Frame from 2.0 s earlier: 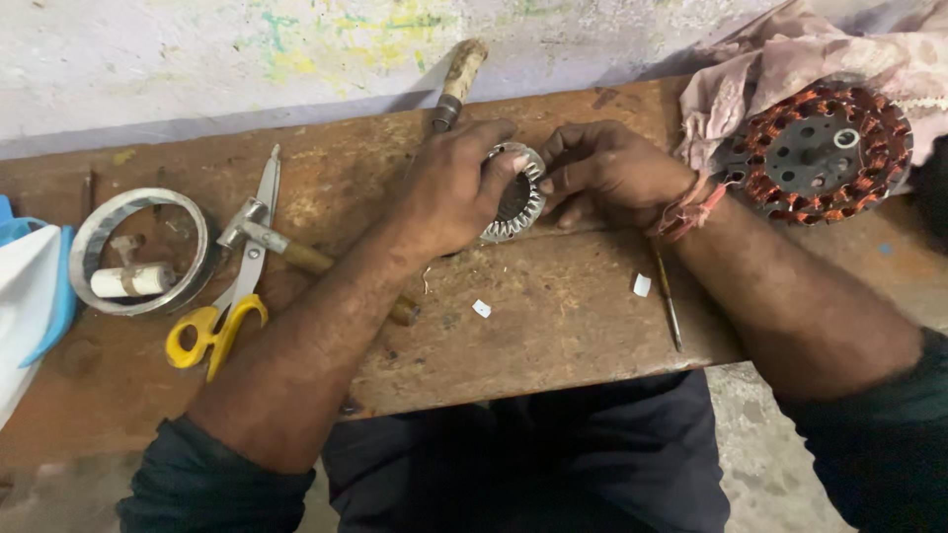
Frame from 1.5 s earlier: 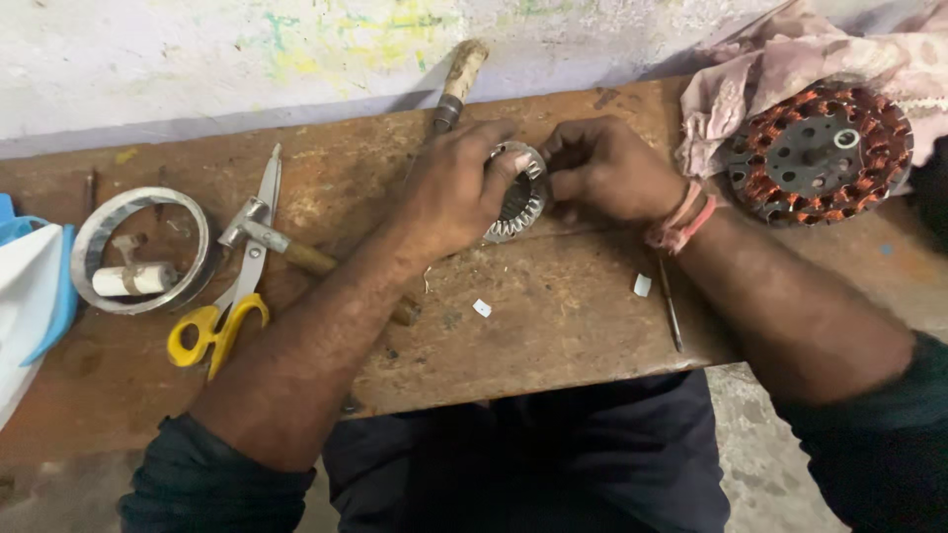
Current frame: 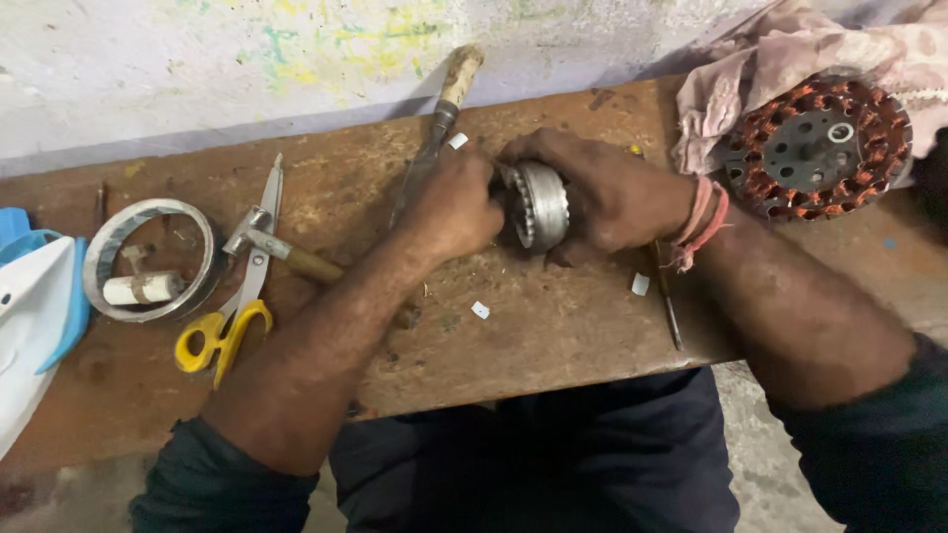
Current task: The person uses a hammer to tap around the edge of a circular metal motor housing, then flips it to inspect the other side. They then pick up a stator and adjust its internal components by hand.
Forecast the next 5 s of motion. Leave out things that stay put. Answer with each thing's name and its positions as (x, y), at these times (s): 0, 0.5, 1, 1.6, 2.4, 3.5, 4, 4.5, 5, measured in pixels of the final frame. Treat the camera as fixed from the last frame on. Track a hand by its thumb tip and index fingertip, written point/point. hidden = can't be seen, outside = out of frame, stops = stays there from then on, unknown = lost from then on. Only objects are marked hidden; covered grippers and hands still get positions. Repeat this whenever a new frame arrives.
small slotted silver stator ring: (539, 206) (552, 176) (518, 185) (499, 182) (497, 180) (504, 182) (505, 184) (532, 191) (532, 197)
left hand: (498, 204)/(497, 179) (460, 212)/(459, 188) (506, 179)/(488, 179) (487, 162)/(473, 140) (487, 163)/(471, 149) (490, 173)/(472, 153) (499, 175)/(478, 167) (488, 160)/(491, 156) (495, 186)/(491, 177)
right hand: (559, 263)/(507, 164) (561, 233)/(532, 121) (510, 234)/(514, 127) (549, 185)/(524, 140) (539, 185)/(528, 136) (543, 185)/(530, 168) (544, 185)/(535, 159) (526, 247)/(500, 133) (529, 253)/(503, 139)

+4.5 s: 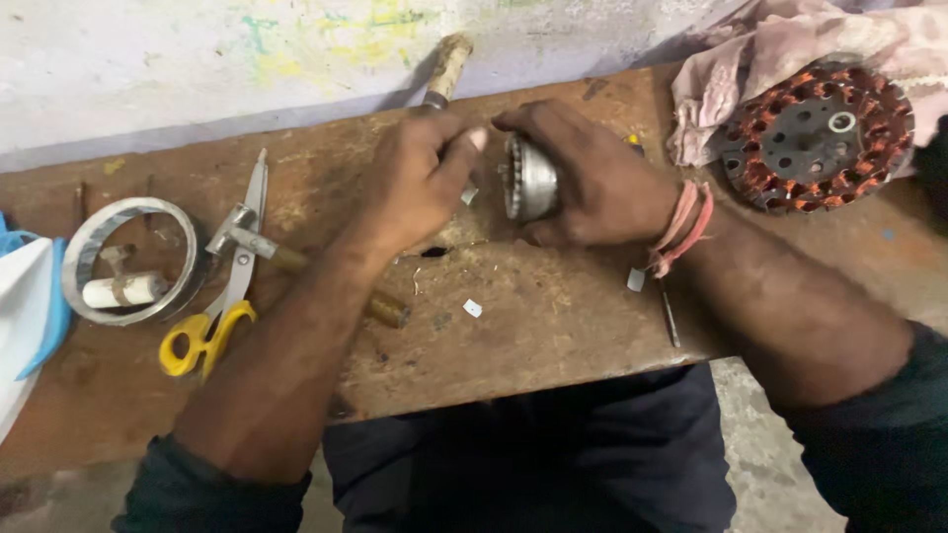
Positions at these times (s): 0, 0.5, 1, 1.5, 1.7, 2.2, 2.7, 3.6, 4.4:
small slotted silver stator ring: (530, 179) (531, 184) (555, 150) (496, 170) (500, 169) (500, 165) (498, 164) (507, 167) (514, 162)
left hand: (485, 147)/(488, 143) (493, 174)/(488, 165) (455, 178)/(452, 162) (501, 174)/(482, 137) (488, 163)/(477, 130) (479, 142)/(472, 106) (481, 146)/(471, 109) (487, 158)/(476, 123) (510, 172)/(511, 147)
right hand: (525, 237)/(498, 119) (528, 243)/(501, 124) (540, 202)/(535, 77) (490, 242)/(492, 98) (528, 203)/(514, 93) (548, 164)/(525, 119) (542, 168)/(532, 119) (549, 169)/(541, 155) (524, 255)/(498, 86)

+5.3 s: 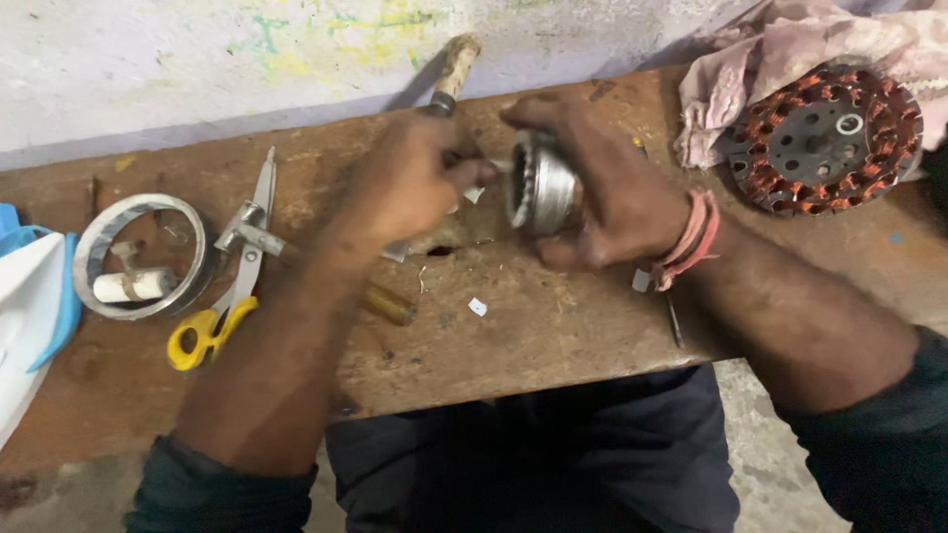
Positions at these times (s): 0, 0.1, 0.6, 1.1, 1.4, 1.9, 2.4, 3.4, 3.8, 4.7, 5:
small slotted silver stator ring: (544, 185) (567, 162) (530, 170) (504, 170) (501, 167) (502, 169) (503, 166) (510, 172) (528, 177) (573, 138) (536, 168)
white insulation paper strip: (496, 166) (456, 141) (445, 190) stops
white insulation paper strip: hidden hidden hidden hidden hidden hidden hidden hidden hidden (458, 159) (472, 191)
left hand: (485, 169)/(479, 161) (455, 155)/(446, 148) (463, 157)/(450, 127) (509, 173)/(493, 125) (499, 158)/(477, 111) (502, 160)/(478, 110) (506, 159)/(483, 114) (520, 178)/(490, 109) (516, 170)/(511, 131) (448, 163)/(441, 154) (453, 161)/(448, 141)
right hand: (534, 245)/(521, 106) (548, 216)/(550, 74) (515, 211)/(514, 92) (556, 162)/(529, 99) (552, 167)/(533, 124) (550, 163)/(537, 128) (548, 162)/(546, 129) (554, 166)/(549, 141) (513, 246)/(505, 97) (532, 199)/(557, 54) (520, 220)/(520, 99)

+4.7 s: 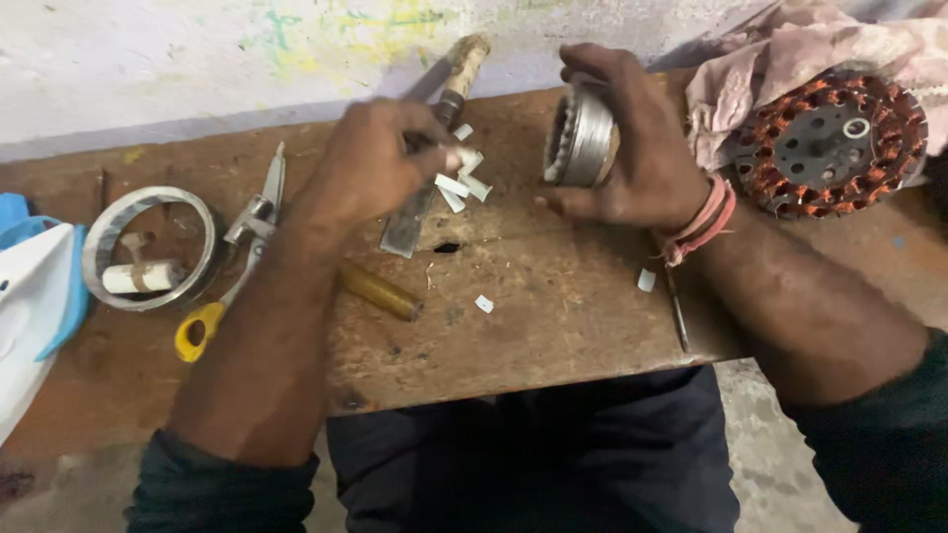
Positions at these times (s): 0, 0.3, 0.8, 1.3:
small slotted silver stator ring: (581, 138) (543, 167) (521, 161) (511, 175)
white insulation paper strip: (465, 157) (478, 189) hidden hidden
left hand: (454, 161)/(448, 152) (460, 159)/(455, 139) (510, 182)/(489, 129) (497, 173)/(489, 122)
right hand: (538, 197)/(567, 54) (525, 218)/(528, 98) (520, 217)/(518, 84) (563, 182)/(544, 132)

